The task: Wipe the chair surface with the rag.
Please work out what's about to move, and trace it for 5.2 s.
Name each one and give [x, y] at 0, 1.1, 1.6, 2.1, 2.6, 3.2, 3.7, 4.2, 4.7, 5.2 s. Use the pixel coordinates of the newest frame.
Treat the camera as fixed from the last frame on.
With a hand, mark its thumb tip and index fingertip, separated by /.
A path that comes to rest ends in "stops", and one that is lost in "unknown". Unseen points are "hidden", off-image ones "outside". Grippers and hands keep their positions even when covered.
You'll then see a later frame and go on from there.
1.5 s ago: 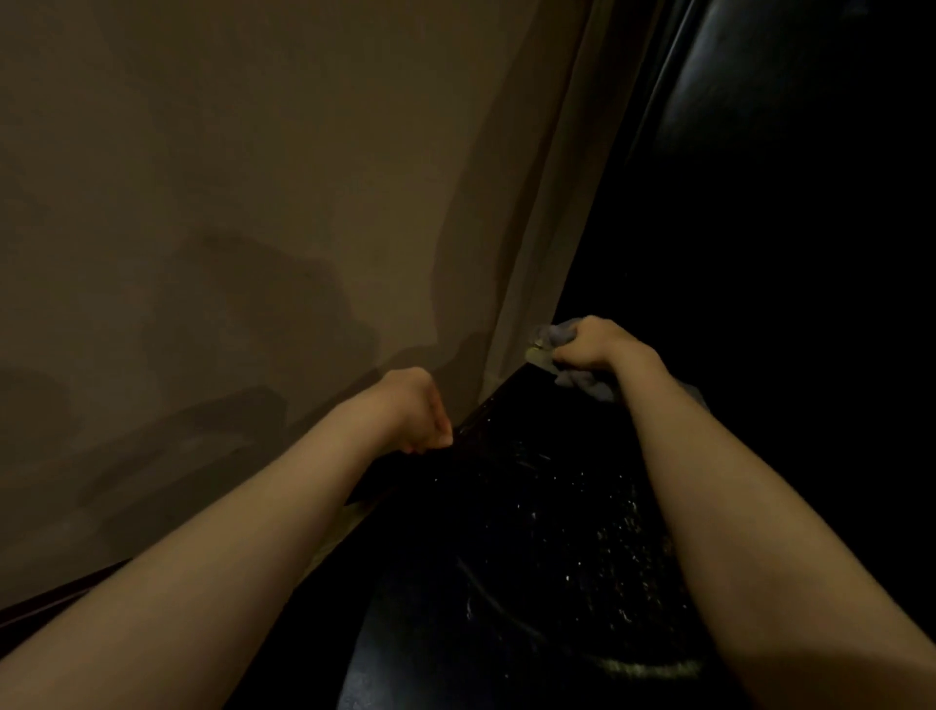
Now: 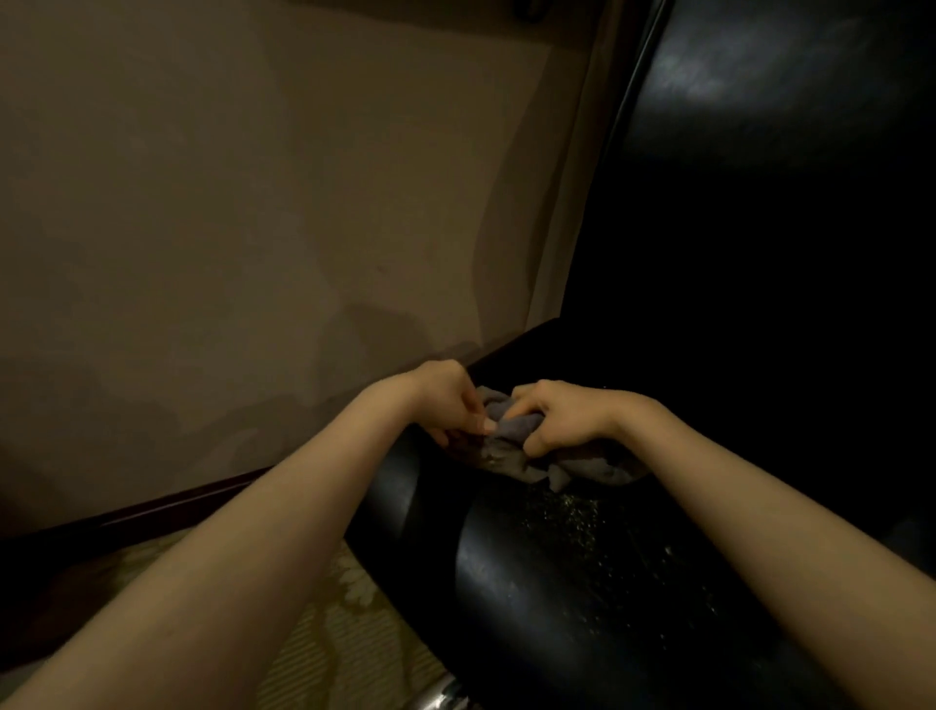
gray rag with white tag: [526, 445] [560, 440] [594, 386] [597, 435] [534, 386] [556, 489] [487, 468] [642, 565] [540, 562] [664, 527]
left hand: [490, 420]/[482, 425] [454, 439]/[416, 397] [454, 434]/[422, 400] [452, 432]/[427, 402] [351, 441]/[355, 418] [355, 439]/[365, 423] [405, 459]/[393, 453] [451, 474]/[433, 435] [414, 471]/[418, 455] [523, 466]/[519, 439]
right hand: [518, 450]/[492, 435] [538, 434]/[509, 429] [562, 400]/[573, 348] [595, 451]/[562, 420] [459, 386]/[437, 370] [590, 473]/[534, 493] [495, 460]/[442, 473] [662, 534]/[612, 558] [538, 559]/[482, 579] [677, 493]/[627, 496]

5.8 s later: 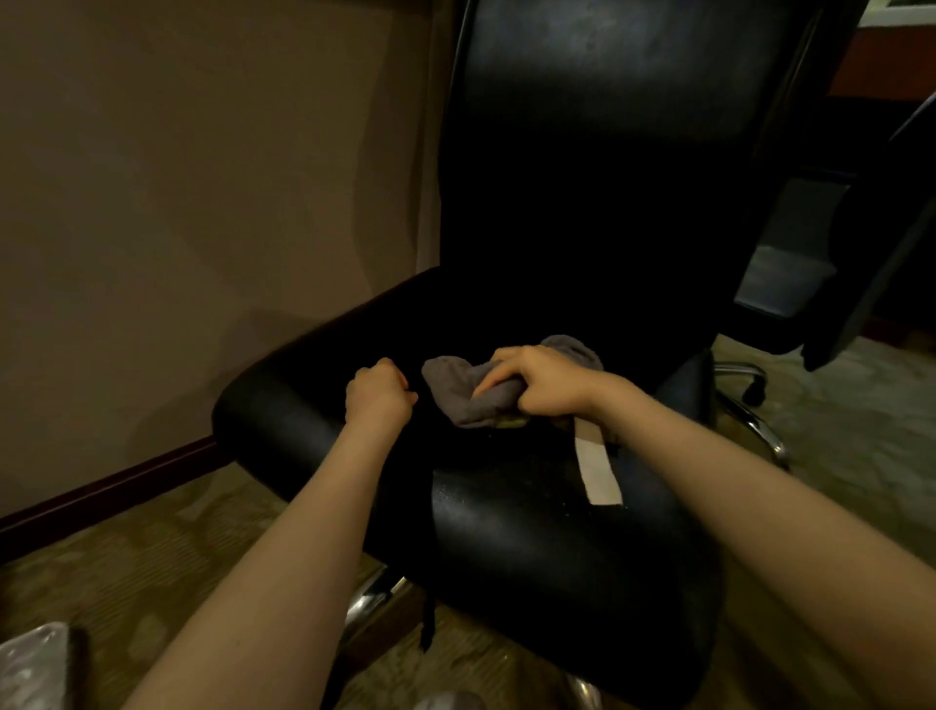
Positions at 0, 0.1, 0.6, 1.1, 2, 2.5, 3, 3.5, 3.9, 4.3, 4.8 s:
gray rag with white tag: [500, 392] [517, 407] [525, 331] [549, 404] [566, 357] [610, 379] [617, 393] [651, 475] [502, 461] [488, 416] [472, 411]
left hand: [412, 391]/[399, 383] [412, 392]/[401, 382] [436, 400]/[427, 390] [435, 403]/[425, 393] [431, 402]/[421, 389] [434, 400]/[422, 390] [435, 401]/[424, 397] [435, 400]/[424, 396] [422, 401]/[425, 394] [367, 390]/[377, 385] [359, 387]/[372, 382]
right hand: [514, 393]/[473, 393] [534, 397]/[491, 410] [500, 338]/[481, 319] [564, 394]/[515, 390] [595, 340]/[542, 315] [597, 377]/[590, 354] [615, 349]/[622, 321] [608, 431]/[641, 392] [447, 442]/[486, 403] [471, 360]/[490, 336] [449, 385]/[466, 355]

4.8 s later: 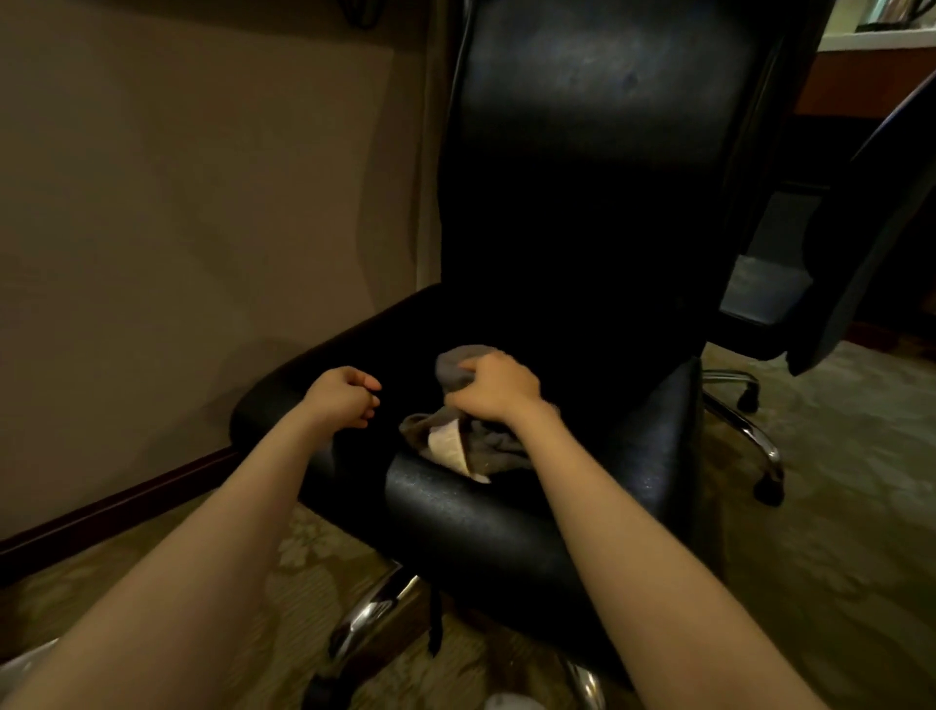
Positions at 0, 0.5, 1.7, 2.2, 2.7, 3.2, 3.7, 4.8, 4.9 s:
gray rag with white tag: [471, 417] [345, 522] [386, 503] [444, 538] [520, 536] [612, 587] [669, 488] [626, 564] [646, 580]
left hand: [365, 397]/[377, 391] [279, 396]/[294, 392] [359, 372]/[372, 384] [422, 404]/[420, 421] [517, 412]/[524, 421] [536, 442]/[527, 431] [585, 496]/[543, 406] [546, 492]/[527, 413] [560, 493]/[530, 413]
right hand: [449, 393]/[464, 365] [273, 560]/[270, 516] [368, 535]/[361, 508] [428, 566]/[426, 536] [476, 577]/[432, 538] [659, 627]/[604, 588] [681, 491]/[663, 449] [629, 634]/[589, 594] [674, 651]/[631, 616]

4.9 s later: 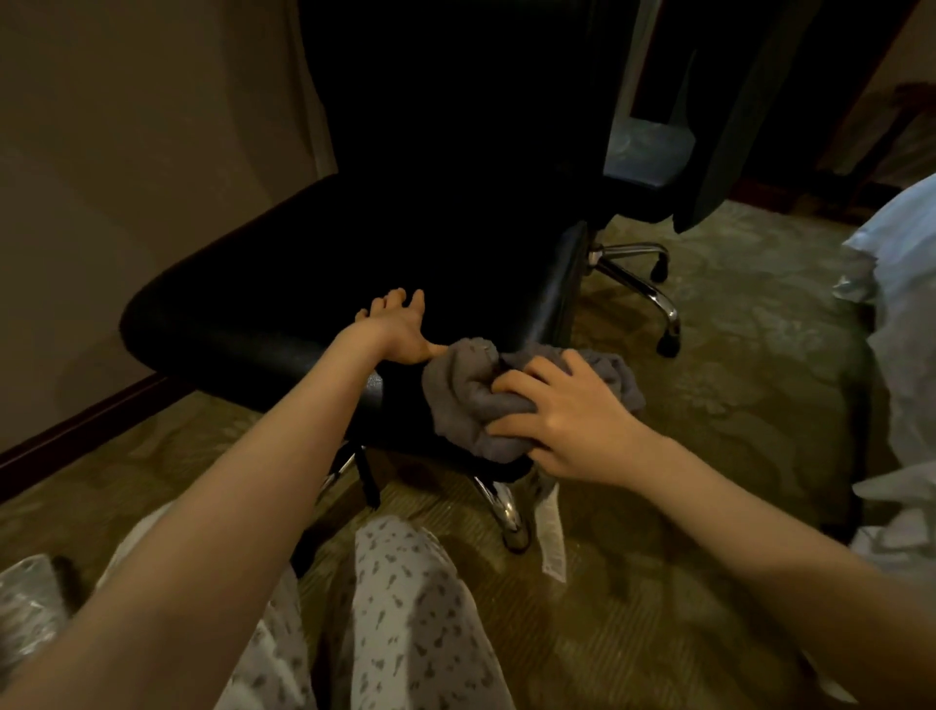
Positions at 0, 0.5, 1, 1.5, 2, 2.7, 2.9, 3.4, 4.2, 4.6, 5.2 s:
gray rag with white tag: [505, 395] [527, 328] [497, 380] [529, 415] [560, 294] [552, 272] [602, 267] [528, 254] [523, 274] [533, 228] [559, 258]
black leather office chair: [446, 205] [446, 205] [446, 205] [446, 205] [446, 205] [446, 205] [446, 205] [440, 188] [462, 201] [473, 173] [492, 194]
left hand: [446, 347]/[417, 282] [461, 354]/[420, 281] [429, 347]/[417, 283] [461, 354]/[420, 283] [464, 348]/[417, 276] [465, 350]/[413, 278] [464, 351]/[412, 281] [437, 237]/[430, 232] [439, 285]/[434, 248] [462, 264]/[441, 240] [436, 280]/[429, 252]
right hand: [523, 440]/[495, 425] [533, 348]/[510, 329] [493, 445]/[461, 420] [523, 469]/[510, 456] [531, 285]/[530, 261] [526, 256]/[531, 247] [562, 244]/[566, 235] [493, 235]/[491, 218] [486, 247]/[497, 255] [494, 204]/[494, 181] [541, 234]/[553, 214]

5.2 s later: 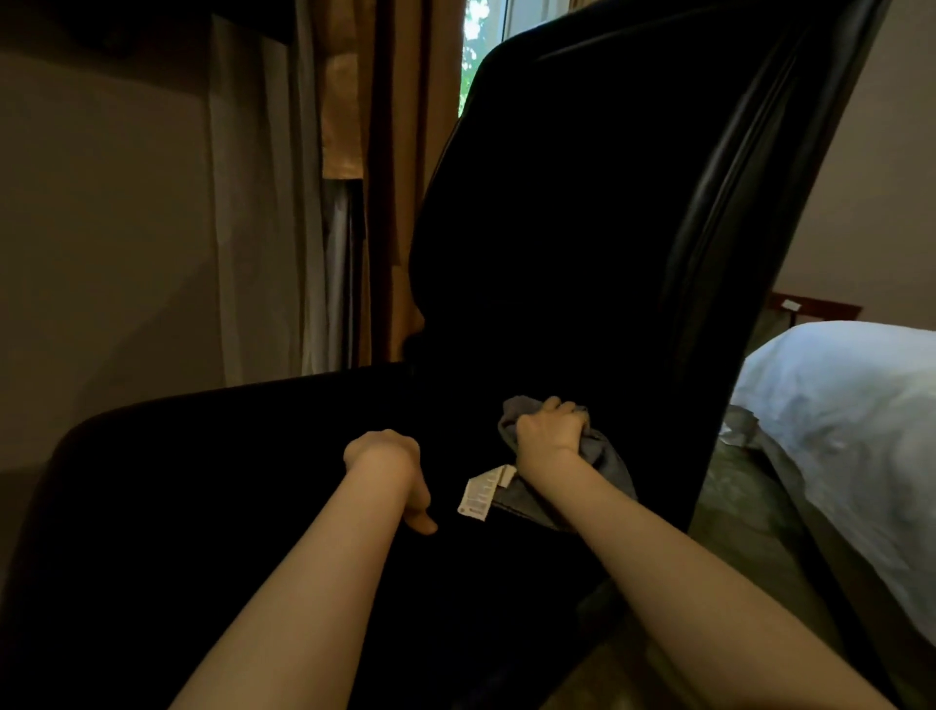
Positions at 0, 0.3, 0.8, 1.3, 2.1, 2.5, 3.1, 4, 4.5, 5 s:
gray rag with white tag: [559, 466] [610, 551] [523, 466] [619, 556] [689, 530] [767, 562] [765, 612] [811, 525] [831, 500] [838, 329]
black leather office chair: [468, 395] [495, 413] [505, 386] [497, 415] [497, 425] [500, 424] [502, 420] [558, 365] [581, 352] [622, 405]
left hand: [430, 524]/[407, 476] [422, 531]/[393, 474] [417, 532]/[393, 493] [412, 533]/[392, 490] [574, 564]/[551, 520] [576, 565]/[556, 521] [582, 564]/[555, 515] [881, 274]/[819, 229] [859, 229]/[832, 140] [912, 240]/[914, 176]
right hand: [535, 440]/[540, 415] [569, 502]/[590, 472] [487, 468]/[486, 427] [578, 521]/[594, 473] [692, 528]/[695, 492] [763, 537]/[750, 480] [751, 572]/[744, 535] [759, 464]/[730, 374] [795, 458]/[761, 368] [802, 309]/[840, 250]

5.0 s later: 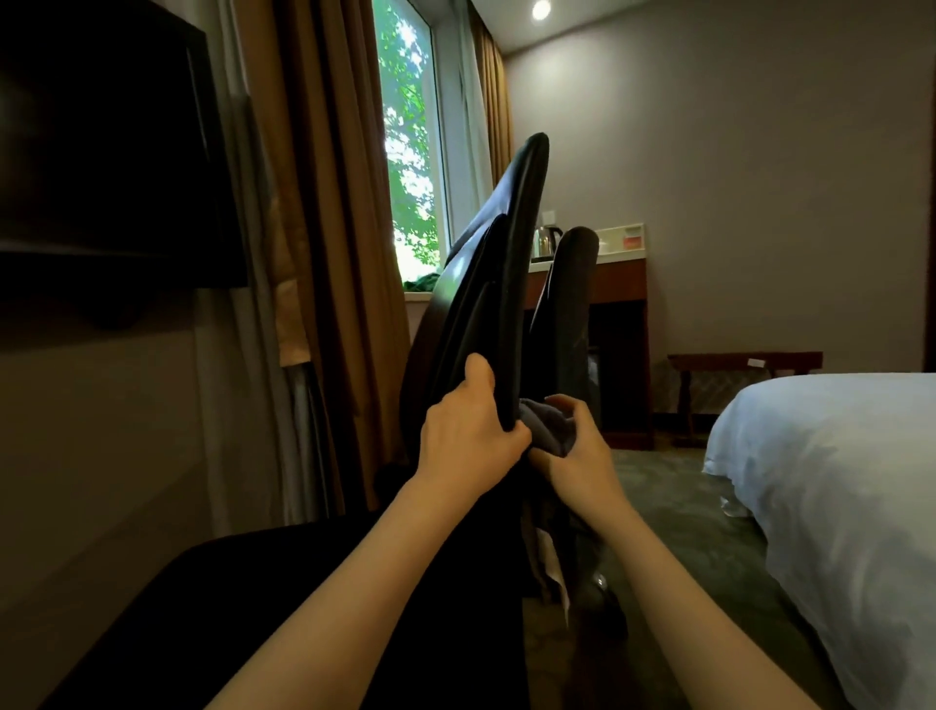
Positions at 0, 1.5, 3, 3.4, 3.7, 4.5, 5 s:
gray rag with white tag: [550, 454] [358, 392] [249, 267] outside outside [433, 23] [536, 89]
black leather office chair: [453, 527] [266, 503] [33, 156] outside outside [341, 77] [494, 162]
left hand: [524, 409]/[495, 383] [129, 459]/[112, 395] outside outside outside [361, 35]/[359, 57] [487, 119]/[499, 114]
right hand: [521, 445]/[541, 401] [290, 406]/[339, 342] [215, 264]/[301, 214] outside outside [407, 35]/[416, 17] [530, 81]/[513, 94]

